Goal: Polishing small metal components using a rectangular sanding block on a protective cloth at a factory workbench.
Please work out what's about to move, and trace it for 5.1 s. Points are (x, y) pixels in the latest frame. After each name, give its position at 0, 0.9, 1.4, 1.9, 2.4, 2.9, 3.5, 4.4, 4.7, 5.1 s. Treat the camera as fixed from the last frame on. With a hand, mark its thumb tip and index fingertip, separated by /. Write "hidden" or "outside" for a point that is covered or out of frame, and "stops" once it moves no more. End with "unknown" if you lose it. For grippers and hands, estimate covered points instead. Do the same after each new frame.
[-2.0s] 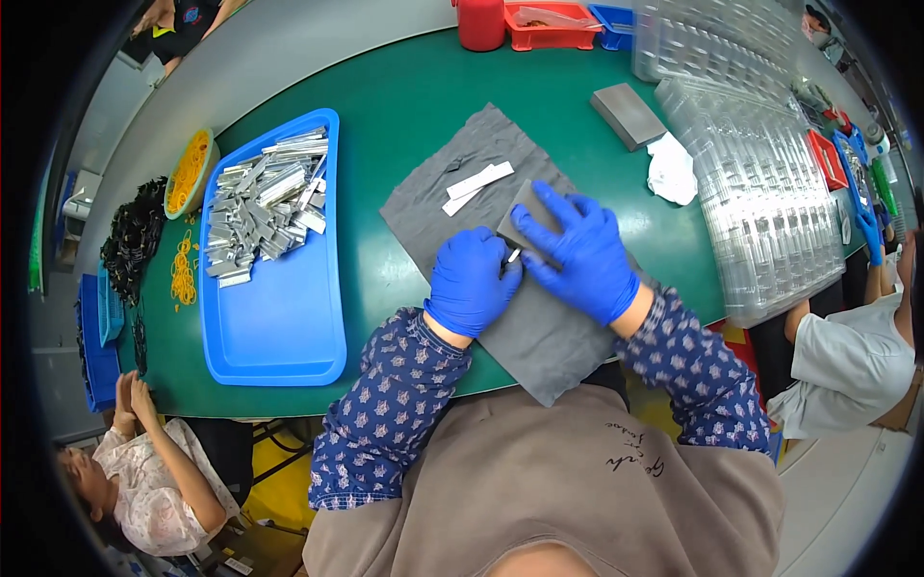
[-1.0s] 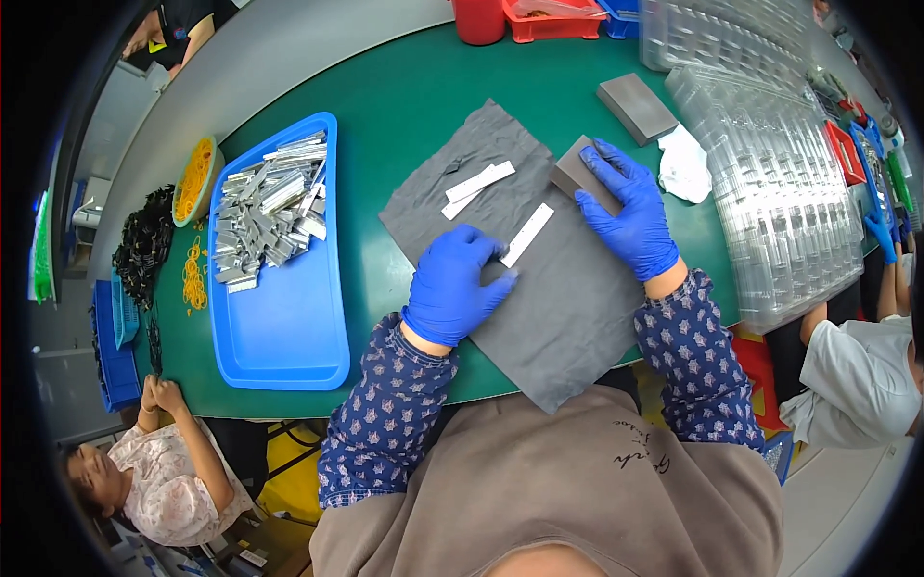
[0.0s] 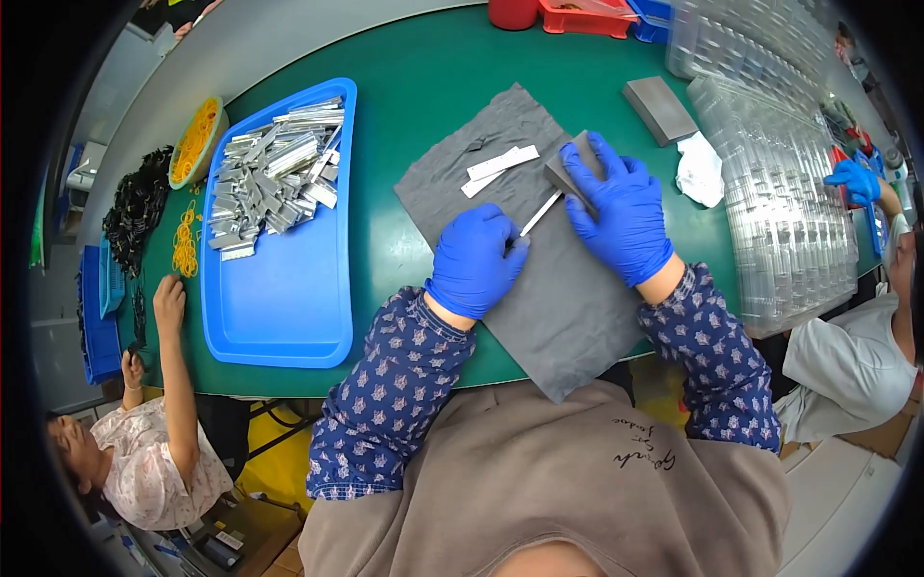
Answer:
gray rectangular sanding block: (579, 170) (561, 175) (611, 154) (615, 151) (610, 153) (533, 209) (595, 160) (587, 161) stops
small silver metal strip: (540, 213) (535, 216) (541, 205) (581, 213) (525, 218) (518, 242) (537, 220) (480, 146) stops
left hand: (524, 240)/(511, 239) (522, 244)/(509, 243) (507, 235)/(496, 230) (543, 218)/(556, 206) (506, 249)/(490, 244) (517, 248)/(503, 251) (516, 251)/(504, 254) (434, 194)/(419, 173) (276, 235)/(268, 221) (289, 232)/(286, 214)
right hand: (569, 209)/(559, 154) (559, 211)/(549, 159) (605, 168)/(623, 122) (606, 168)/(629, 122) (598, 181)/(608, 132) (548, 229)/(532, 180) (579, 189)/(578, 141) (585, 182)/(588, 135) stops

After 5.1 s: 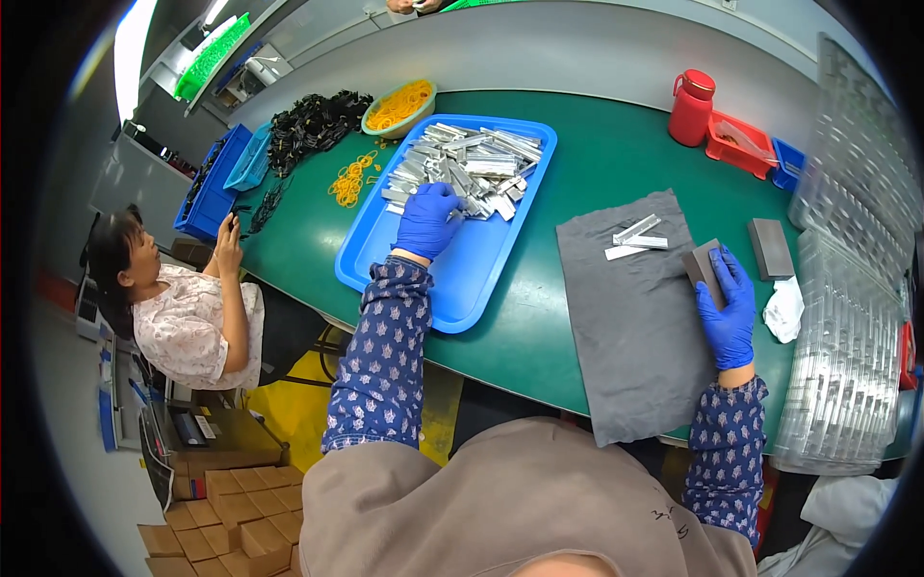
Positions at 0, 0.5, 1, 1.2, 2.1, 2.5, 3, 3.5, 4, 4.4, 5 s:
gray rectangular sanding block: (706, 273) (705, 273) (725, 276) (720, 269) (676, 282) (697, 279) (665, 293) (735, 267) (730, 269) (721, 269) (662, 288)
small silver metal strip: hidden hidden hidden (651, 320) (653, 309) (656, 310) (646, 313) (660, 304) (669, 318) (655, 309) (643, 317)
left hand: (459, 221)/(463, 207) (475, 205)/(484, 189) (663, 331)/(668, 322) (624, 327)/(626, 314) (636, 322)/(627, 318) (637, 321)/(629, 317) (638, 321)/(628, 319) (634, 321)/(626, 315) (667, 300)/(671, 293) (639, 325)/(627, 315) (639, 327)/(627, 323)
right hand: (700, 288)/(716, 252) (703, 290)/(716, 253) (721, 289)/(732, 257) (714, 283)/(726, 250) (664, 315)/(669, 272) (675, 309)/(684, 265) (666, 316)/(677, 271) (728, 277)/(747, 250) (722, 281)/(743, 251) (711, 288)/(729, 251) (660, 318)/(665, 274)

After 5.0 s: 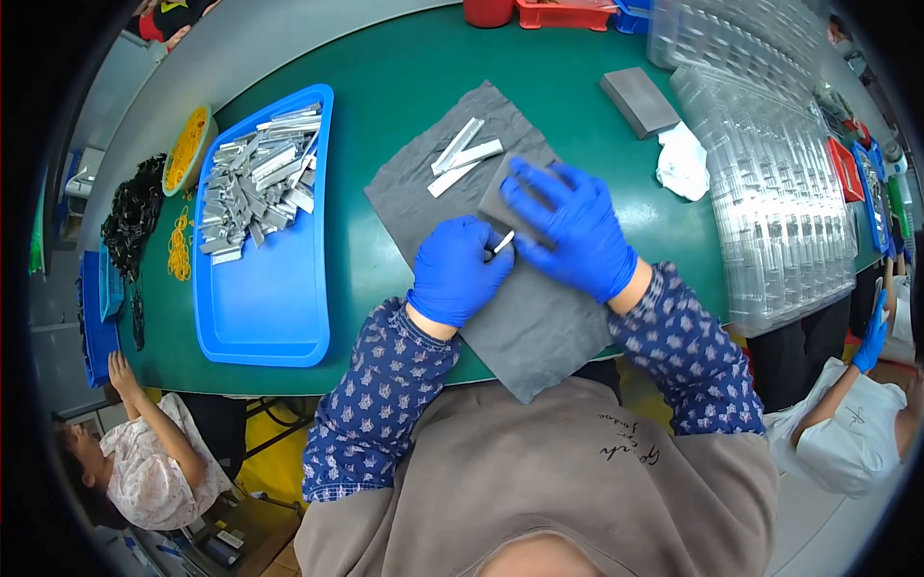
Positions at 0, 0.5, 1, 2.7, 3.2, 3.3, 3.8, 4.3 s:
gray rectangular sanding block: (515, 198) (567, 161) (575, 154) (521, 199) (558, 157) (568, 152) (559, 154) (515, 204)
small silver metal strip: (508, 238) (521, 226) (528, 231) (516, 232) (528, 208) (529, 212) (525, 214) (509, 238)
right hand: (530, 231)/(512, 181) (563, 185)/(561, 140) (575, 175)/(577, 128) (542, 212)/(529, 159) (557, 184)/(551, 138) (571, 176)/(569, 130) (558, 184)/(551, 138) (537, 234)/(512, 181)

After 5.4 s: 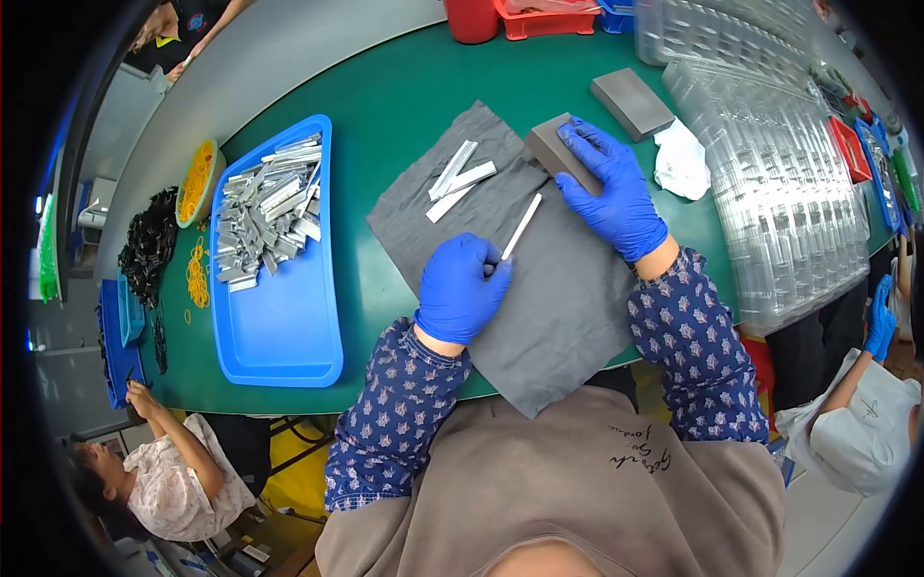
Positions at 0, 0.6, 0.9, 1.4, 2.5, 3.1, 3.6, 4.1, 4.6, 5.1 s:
gray rectangular sanding block: (563, 154) (567, 147) (565, 158) (546, 180) (553, 202) (542, 193) (521, 233) (523, 223) (555, 200) (529, 245)
small silver metal strip: (521, 226) (546, 220) (519, 232) (521, 235) (516, 244) (518, 245) (515, 269) (514, 258) (515, 245) (513, 267)
left hand: (509, 264)/(493, 267) (520, 233)/(526, 220) (511, 256)/(495, 250) (509, 266)/(495, 270) (496, 265)/(486, 258) (502, 265)/(490, 263) (503, 267)/(494, 266) (504, 270)/(492, 271) (481, 242)/(477, 234) (497, 270)/(488, 265)
right hand: (564, 178)/(564, 129) (566, 173)/(572, 123) (567, 178)/(563, 129) (552, 217)/(529, 168) (564, 235)/(539, 184) (550, 236)/(522, 189) (543, 261)/(511, 218) (545, 243)/(512, 200) (574, 226)/(553, 173) (551, 274)/(521, 227)

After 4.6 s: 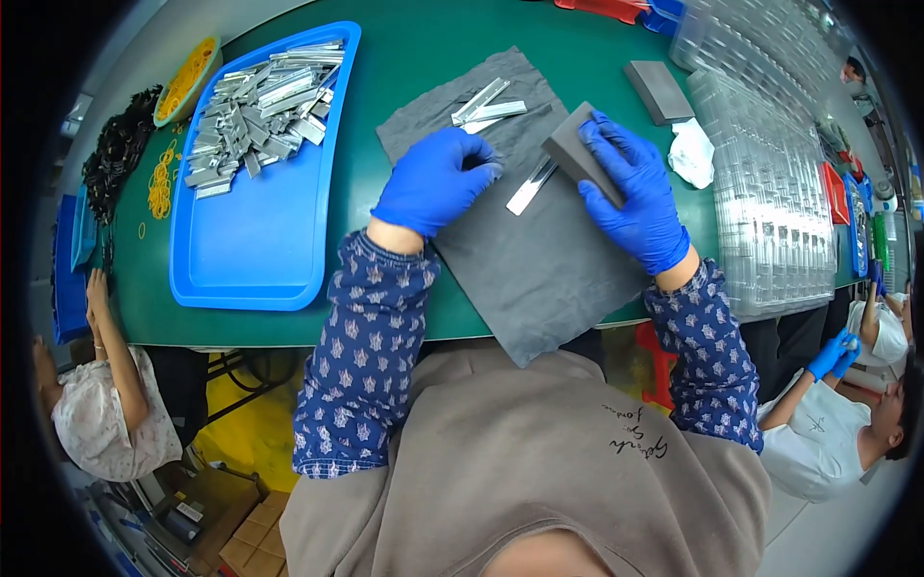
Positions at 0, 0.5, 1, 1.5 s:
gray rectangular sanding block: (583, 151) (545, 190) (555, 214) (524, 222)
small silver metal strip: (531, 186) (520, 210) (539, 181) (538, 175)
left hand: (498, 176)/(493, 168) (504, 209)/(493, 204) (542, 152)/(528, 136) (537, 150)/(521, 134)
right hand: (593, 181)/(590, 125) (558, 224)/(543, 170) (569, 252)/(542, 200) (547, 253)/(517, 207)

